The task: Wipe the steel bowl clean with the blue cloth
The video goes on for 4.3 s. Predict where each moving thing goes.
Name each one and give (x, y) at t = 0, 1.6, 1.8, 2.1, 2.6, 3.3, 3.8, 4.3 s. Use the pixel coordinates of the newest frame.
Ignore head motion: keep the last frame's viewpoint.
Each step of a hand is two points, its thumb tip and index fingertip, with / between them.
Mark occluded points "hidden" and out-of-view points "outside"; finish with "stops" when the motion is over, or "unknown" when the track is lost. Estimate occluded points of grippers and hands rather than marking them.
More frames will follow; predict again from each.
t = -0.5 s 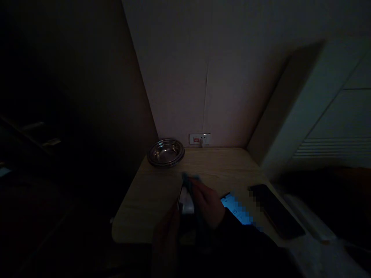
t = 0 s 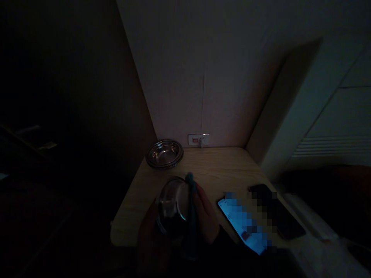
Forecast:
small steel bowl: (173, 205) hidden (175, 207) (185, 205) (187, 204) (182, 207) (179, 209) (172, 208)
blue cloth: (191, 215) (201, 208) (199, 216) (204, 216) (197, 195) (189, 197) (189, 206) (192, 208)
right hand: (195, 195)/(191, 183) (206, 184)/(200, 178) (202, 190)/(197, 182) (208, 193)/(203, 185) (195, 222)/(188, 206) (190, 201)/(182, 197) (189, 206)/(180, 196) (194, 202)/(190, 186)

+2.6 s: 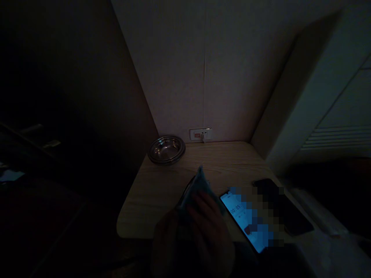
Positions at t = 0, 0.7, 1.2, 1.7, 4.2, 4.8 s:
small steel bowl: (187, 199) (183, 202) (179, 203) (172, 203) (180, 204) (180, 208)
blue cloth: (197, 190) (190, 192) (189, 201) (192, 203) (212, 193) (221, 200)
left hand: (170, 224)/(175, 221) (180, 210)/(185, 209) (175, 209)/(180, 210) (158, 204)/(167, 199) (189, 223)/(198, 212) (169, 212)/(167, 204)
right hand: (195, 217)/(188, 201) (190, 196)/(182, 192) (189, 201)/(180, 191) (195, 196)/(190, 181) (215, 176)/(211, 166) (219, 180)/(214, 176)

